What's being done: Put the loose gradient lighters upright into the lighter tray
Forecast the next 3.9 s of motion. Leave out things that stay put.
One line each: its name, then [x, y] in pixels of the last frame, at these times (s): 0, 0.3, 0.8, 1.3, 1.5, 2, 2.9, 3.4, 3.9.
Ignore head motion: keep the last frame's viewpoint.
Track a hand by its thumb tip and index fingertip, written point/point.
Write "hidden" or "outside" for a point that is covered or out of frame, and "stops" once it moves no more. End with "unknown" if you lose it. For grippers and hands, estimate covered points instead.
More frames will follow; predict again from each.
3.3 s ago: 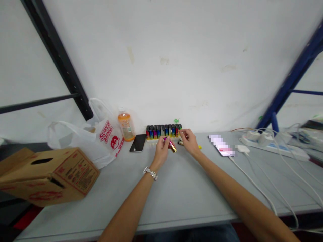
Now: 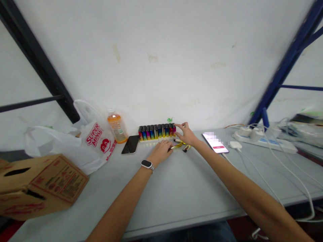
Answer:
black-yellow gradient lighter: [175, 147] [162, 147] [163, 143] [163, 144] [163, 144] [163, 144] [161, 133] stops
left hand: [172, 150]/[173, 149] [166, 141]/[164, 143] [166, 139]/[164, 150] [165, 139]/[164, 152] [164, 139]/[164, 152] [167, 142]/[166, 150] [155, 142]/[158, 146] [155, 142]/[159, 147] [159, 146]/[162, 147]
right hand: [177, 133]/[174, 125] [175, 140]/[173, 139] [172, 147]/[169, 148] [172, 146]/[170, 147] [172, 146]/[170, 146] [171, 145]/[170, 146] [161, 134]/[160, 133] [158, 134]/[157, 131] [173, 133]/[170, 130]

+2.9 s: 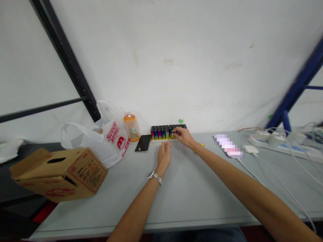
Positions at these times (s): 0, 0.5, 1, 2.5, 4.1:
black-yellow gradient lighter: [200, 142] [200, 142] [200, 142] [178, 142] [173, 141]
left hand: [168, 141]/[170, 145] [167, 141]/[171, 146] [170, 145]/[173, 146] [172, 136]/[171, 141] [175, 136]/[176, 147]
right hand: [173, 134]/[172, 133] [170, 134]/[169, 131] [184, 134]/[181, 130] [187, 140]/[183, 141] [185, 140]/[181, 147]

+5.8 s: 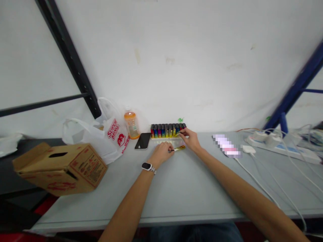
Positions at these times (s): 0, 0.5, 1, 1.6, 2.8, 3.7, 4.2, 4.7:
black-yellow gradient lighter: [179, 149] [176, 148] [175, 142] [175, 143] [167, 143] [171, 143] [170, 142] [177, 140]
left hand: [172, 152]/[173, 151] [172, 151]/[171, 150] [172, 143]/[170, 144] [167, 146]/[171, 145] [164, 131]/[164, 134] [176, 138]/[174, 147] [174, 140]/[173, 147] unknown
right hand: [180, 134]/[179, 134] [174, 130]/[173, 130] [181, 137]/[179, 133] [179, 148]/[176, 145] [178, 141]/[177, 147] [176, 143]/[177, 152] [176, 143]/[177, 152] [175, 142]/[176, 142]

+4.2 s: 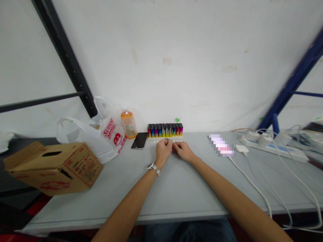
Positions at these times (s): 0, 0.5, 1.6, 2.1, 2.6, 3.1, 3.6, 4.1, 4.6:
black-yellow gradient lighter: [167, 142] [173, 139] [174, 132] [174, 131] hidden hidden hidden hidden hidden
right hand: [172, 143]/[173, 152] [171, 142]/[172, 141] [174, 130]/[172, 130] [174, 130]/[173, 128] [168, 132]/[168, 125] [169, 133]/[168, 125] [169, 132]/[169, 125] [174, 132]/[173, 125] [186, 140]/[184, 136]

